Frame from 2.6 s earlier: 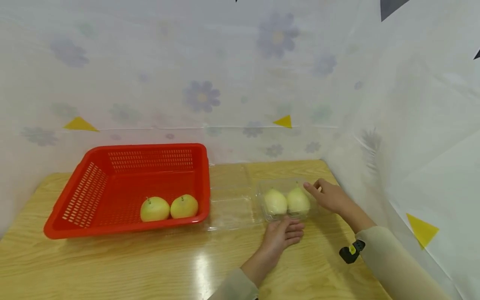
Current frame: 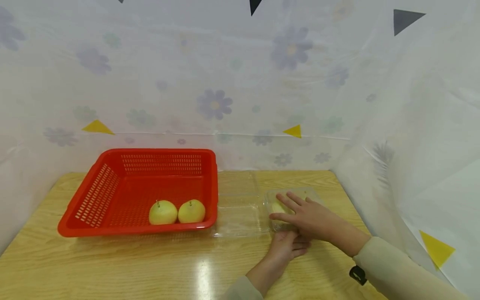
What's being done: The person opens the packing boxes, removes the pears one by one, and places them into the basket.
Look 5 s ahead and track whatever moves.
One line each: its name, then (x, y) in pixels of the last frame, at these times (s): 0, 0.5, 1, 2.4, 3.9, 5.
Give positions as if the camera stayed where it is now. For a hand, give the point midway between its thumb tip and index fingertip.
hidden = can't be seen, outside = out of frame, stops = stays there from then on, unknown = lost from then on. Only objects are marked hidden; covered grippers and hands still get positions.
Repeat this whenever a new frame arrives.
left hand: (307, 232) (307, 229) (307, 230) (306, 230) (307, 232) (323, 244)
right hand: (284, 223) (286, 223) (286, 216) (309, 175) (310, 176) (306, 184)

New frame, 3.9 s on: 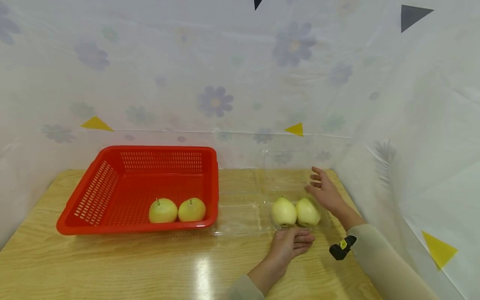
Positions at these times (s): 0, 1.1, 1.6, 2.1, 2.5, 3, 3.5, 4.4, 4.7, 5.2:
left hand: (308, 231) (324, 244) (299, 214) (295, 214) (295, 218) (296, 217) (293, 209) (299, 216) (299, 215) (303, 215)
right hand: (311, 175) (307, 183) (309, 182) (313, 194) (312, 210) stops

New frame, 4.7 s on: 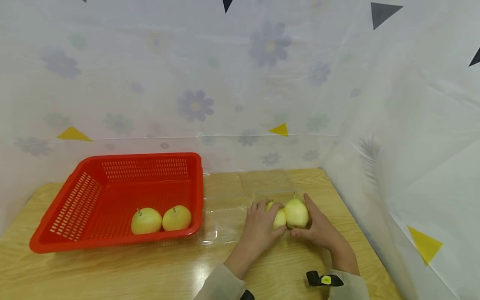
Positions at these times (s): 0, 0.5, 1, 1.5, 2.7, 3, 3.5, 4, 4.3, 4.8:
pale yellow pear: (276, 215) (276, 212) (266, 202) (244, 191) (198, 184) (190, 183) (184, 186) (184, 189) stops
left hand: (287, 217) (290, 217) (279, 205) (256, 192) (210, 180) (201, 180) (194, 182) (193, 185) stops

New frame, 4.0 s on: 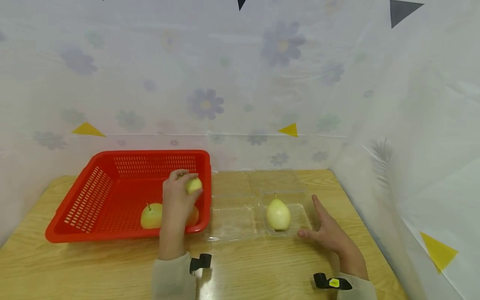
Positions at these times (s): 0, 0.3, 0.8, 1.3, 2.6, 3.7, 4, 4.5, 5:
left hand: (201, 183) (200, 184) (200, 186) (197, 191) (244, 181) (290, 217) (294, 221) (296, 218) (295, 223)

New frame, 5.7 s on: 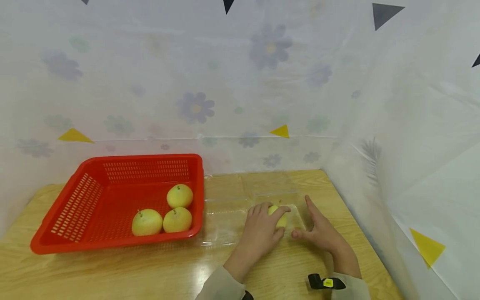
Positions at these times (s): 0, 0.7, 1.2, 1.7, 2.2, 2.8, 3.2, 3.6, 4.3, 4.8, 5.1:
pale yellow pear: (277, 216) (277, 211) (267, 202) (258, 197) (246, 195) (222, 194) (200, 195) (170, 188) (149, 187) (151, 192) (155, 193)
left hand: (289, 219) (291, 212) (280, 202) (271, 196) (260, 192) (236, 192) (213, 193) (182, 183) (160, 180) (161, 187) (164, 188)

